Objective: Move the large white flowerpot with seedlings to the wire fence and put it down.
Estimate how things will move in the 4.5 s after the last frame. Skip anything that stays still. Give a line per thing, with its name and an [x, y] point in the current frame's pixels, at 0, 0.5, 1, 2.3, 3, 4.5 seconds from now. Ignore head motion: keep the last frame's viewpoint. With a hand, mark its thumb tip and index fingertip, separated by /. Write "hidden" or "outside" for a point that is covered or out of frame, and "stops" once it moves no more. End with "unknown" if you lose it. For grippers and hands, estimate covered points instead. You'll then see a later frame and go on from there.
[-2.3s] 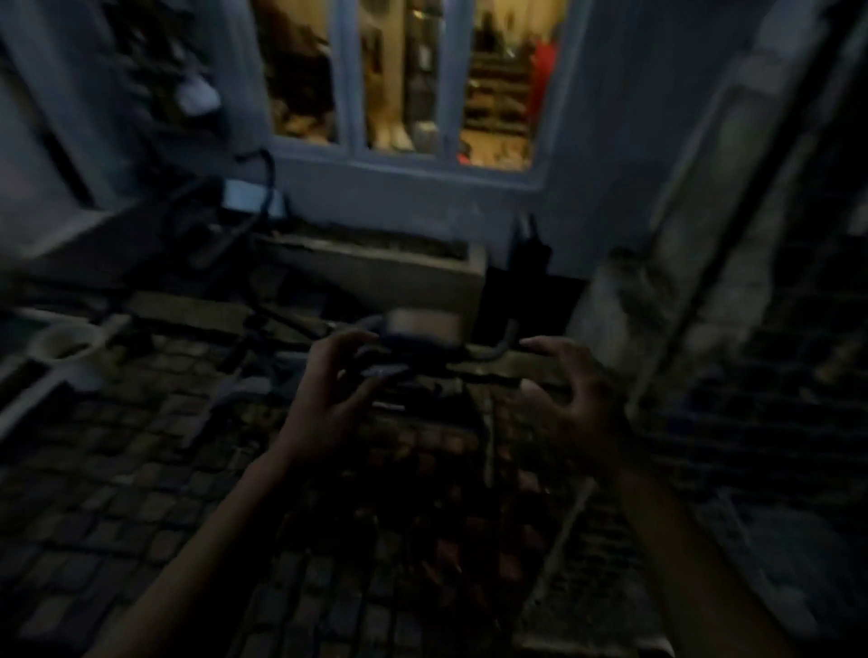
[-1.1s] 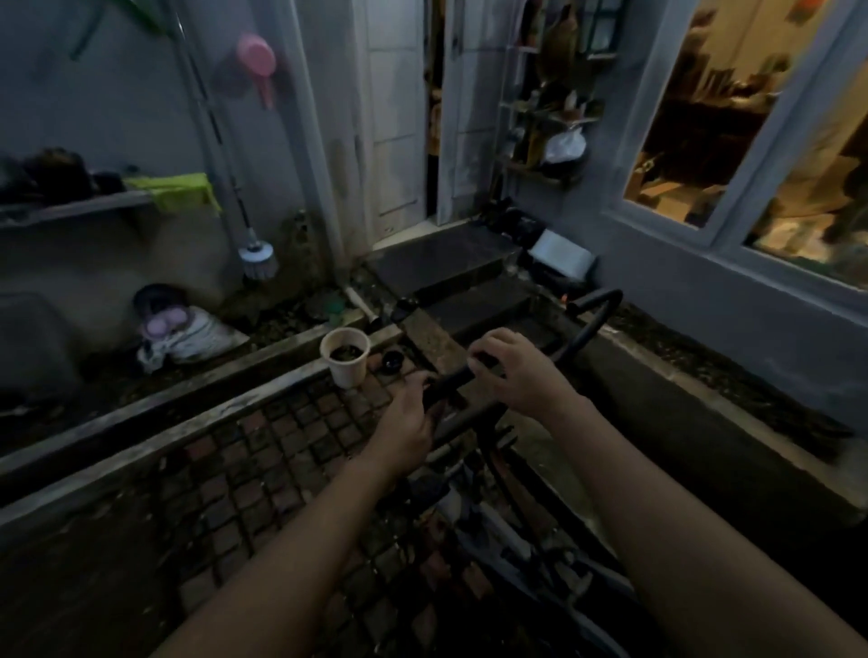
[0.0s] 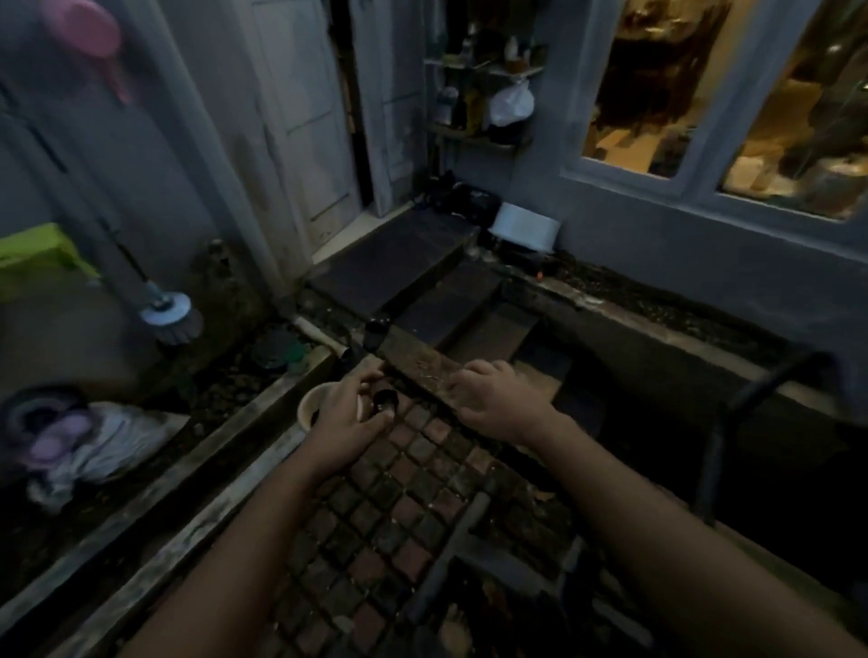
large white flowerpot with seedlings: [320, 408] [320, 408] [331, 417] [323, 433] [325, 439] [290, 355]
left hand: [393, 409]/[386, 373] [312, 437]/[306, 423] [324, 436]/[326, 432] [329, 475]/[307, 455] [337, 477]/[299, 462] [298, 413]/[274, 392]
right hand: [457, 411]/[445, 389] [363, 407]/[360, 396] [349, 431]/[346, 423] [300, 467]/[305, 463] [331, 467]/[354, 431] [301, 405]/[321, 370]

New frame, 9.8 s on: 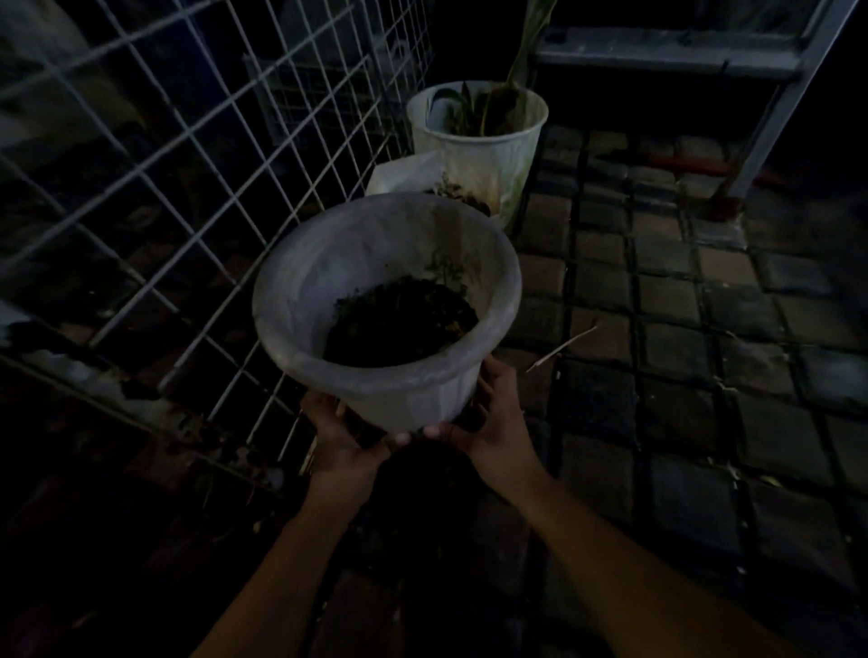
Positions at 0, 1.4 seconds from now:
large white flowerpot with seedlings: [393, 319] [372, 331]
left hand: [405, 438]/[346, 384] [443, 398]/[417, 370]
right hand: [431, 427]/[473, 361] [436, 342]/[444, 332]

